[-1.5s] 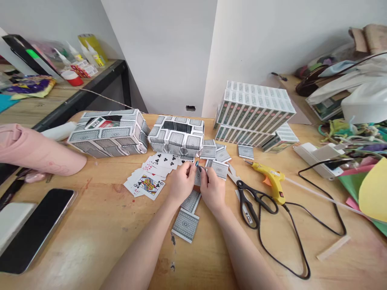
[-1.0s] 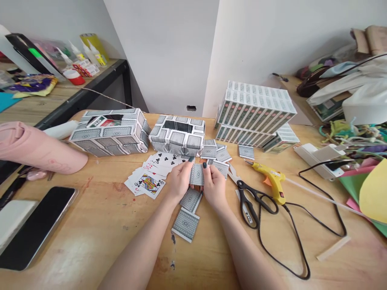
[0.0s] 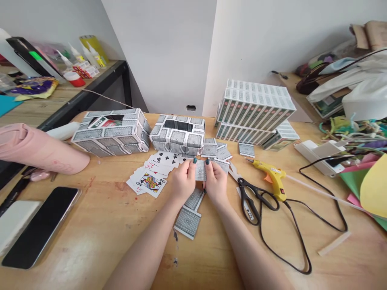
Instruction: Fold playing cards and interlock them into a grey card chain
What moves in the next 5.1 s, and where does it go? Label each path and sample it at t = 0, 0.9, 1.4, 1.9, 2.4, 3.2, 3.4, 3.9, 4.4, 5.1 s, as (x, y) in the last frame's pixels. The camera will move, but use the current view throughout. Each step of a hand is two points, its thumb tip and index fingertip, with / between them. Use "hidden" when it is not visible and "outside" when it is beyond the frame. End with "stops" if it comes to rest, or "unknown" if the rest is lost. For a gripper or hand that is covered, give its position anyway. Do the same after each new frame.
many-pip clubs playing card: (184, 159) (184, 159) (184, 159) (184, 159) (184, 159) (206, 167) (206, 167) (195, 170) (198, 158) (205, 163)
four of clubs playing card: (175, 160) (175, 160) (175, 160) hidden hidden (177, 159) (179, 159) (182, 158) (198, 172) (194, 166)
left hand: (194, 162)/(196, 169) (194, 161)/(191, 172) (190, 157)/(190, 169) (171, 160)/(168, 155) (176, 162)/(176, 161) (180, 163)/(174, 152) (181, 164)/(175, 152) (174, 162)/(177, 158) (196, 174)/(201, 167) (188, 159)/(185, 158)
right hand: (207, 162)/(205, 172) (203, 166)/(202, 164) (203, 164)/(200, 170) (213, 164)/(216, 156) (211, 163)/(206, 167) (214, 163)/(213, 170) (214, 162)/(213, 169) (196, 171)/(197, 165) (206, 163)/(206, 155) (200, 166)/(198, 169)

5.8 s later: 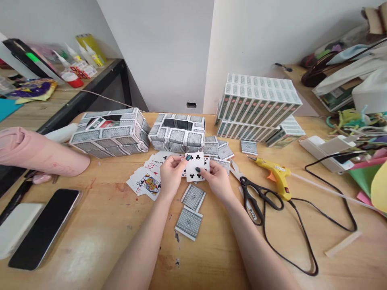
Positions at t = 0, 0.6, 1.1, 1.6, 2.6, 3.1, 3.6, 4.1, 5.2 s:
left hand: (188, 159)/(185, 160) (185, 162)/(188, 158) (191, 166)/(194, 166) (191, 165)/(195, 166) (196, 165)/(195, 167) (190, 163)/(187, 175) (191, 158)/(185, 175) (195, 164)/(186, 175) (190, 161)/(189, 169)

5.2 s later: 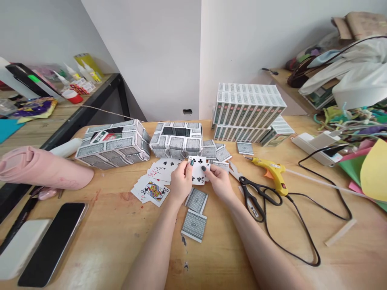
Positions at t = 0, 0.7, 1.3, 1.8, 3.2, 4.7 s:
many-pip clubs playing card: (206, 168) (207, 165) (208, 167) (209, 167) (209, 162) (212, 162)
four of clubs playing card: (197, 170) (203, 165) (204, 167) (205, 167) (202, 161) (204, 162)
left hand: (191, 165)/(191, 173) (195, 170)/(199, 169) (196, 172)/(199, 174) (196, 170)/(199, 167) (196, 171)/(197, 172) (203, 171)/(204, 173)
right hand: (202, 169)/(201, 173) (210, 170)/(208, 177) (214, 167)/(210, 169) (214, 166)/(211, 168) (209, 167)/(204, 163) (215, 162)/(210, 165)

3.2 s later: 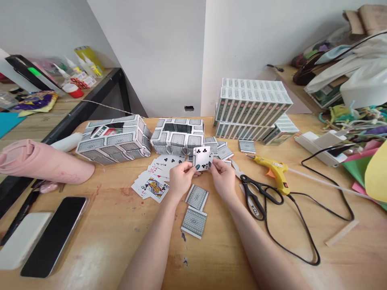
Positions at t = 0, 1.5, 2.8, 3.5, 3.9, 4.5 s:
many-pip clubs playing card: (210, 160) (213, 160) (205, 168) stops
four of clubs playing card: (203, 159) (205, 159) (203, 167) stops
left hand: (197, 168)/(198, 169) (204, 168)/(205, 170) (197, 164)/(198, 158) (197, 164)/(196, 154) stops
right hand: (210, 165)/(205, 160) (217, 159)/(211, 163) (210, 163)/(206, 160) (211, 165)/(209, 152) (210, 165)/(207, 153) (210, 163)/(207, 158)

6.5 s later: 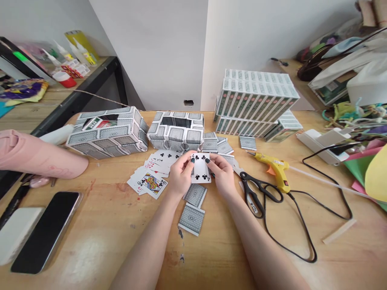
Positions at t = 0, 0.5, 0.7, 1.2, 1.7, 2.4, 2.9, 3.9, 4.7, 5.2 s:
many-pip clubs playing card: (202, 168) (200, 171) (200, 171) (200, 172) (197, 174) (194, 171) (194, 176) (194, 167) (200, 163) (197, 173)
four of clubs playing card: (201, 168) (199, 171) (200, 171) (199, 172) (197, 174) (193, 171) (194, 176) (194, 167) (200, 163) (196, 172)
left hand: (194, 162)/(198, 155) (192, 162)/(197, 158) (193, 162)/(197, 156) (192, 162)/(198, 161) (191, 163)/(197, 164) (192, 157)/(195, 156) (196, 162)/(198, 165) (192, 157)/(191, 153) (199, 163)/(197, 164) (192, 159)/(194, 159)
right hand: (207, 161)/(205, 157) (206, 164)/(205, 161) (207, 164)/(205, 161) (206, 165)/(206, 163) (209, 162)/(205, 163) (199, 163)/(196, 165) (195, 166)/(190, 173) (199, 164)/(197, 166) (209, 160)/(205, 156) (200, 168)/(198, 162)

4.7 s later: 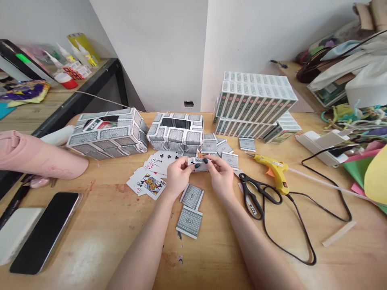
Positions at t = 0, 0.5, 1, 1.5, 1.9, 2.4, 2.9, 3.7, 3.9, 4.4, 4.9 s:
many-pip clubs playing card: (199, 164) (196, 175) (196, 165) (196, 166) (195, 169) (195, 173) (193, 176) (191, 171) (192, 174) stops
four of clubs playing card: (199, 164) (196, 173) (197, 162) (197, 164) (195, 166) (194, 171) (193, 175) (191, 171) (192, 174) stops
left hand: (198, 164)/(196, 165) (191, 160)/(194, 160) (189, 159)/(194, 157) (192, 160)/(195, 154) (193, 161)/(195, 158) (191, 163)/(192, 162) (194, 163)/(191, 167) (180, 154)/(188, 152) (197, 162)/(196, 160) (197, 161)/(195, 164) (197, 163)/(197, 165)
right hand: (208, 161)/(204, 157) (200, 169)/(197, 164) (203, 163)/(207, 162) (203, 163)/(205, 162) (202, 164)/(201, 161) (200, 167)/(202, 167) (200, 170)/(198, 166) (197, 166)/(193, 173) (194, 166)/(190, 169) (193, 169)/(187, 167) (193, 167)/(189, 174)

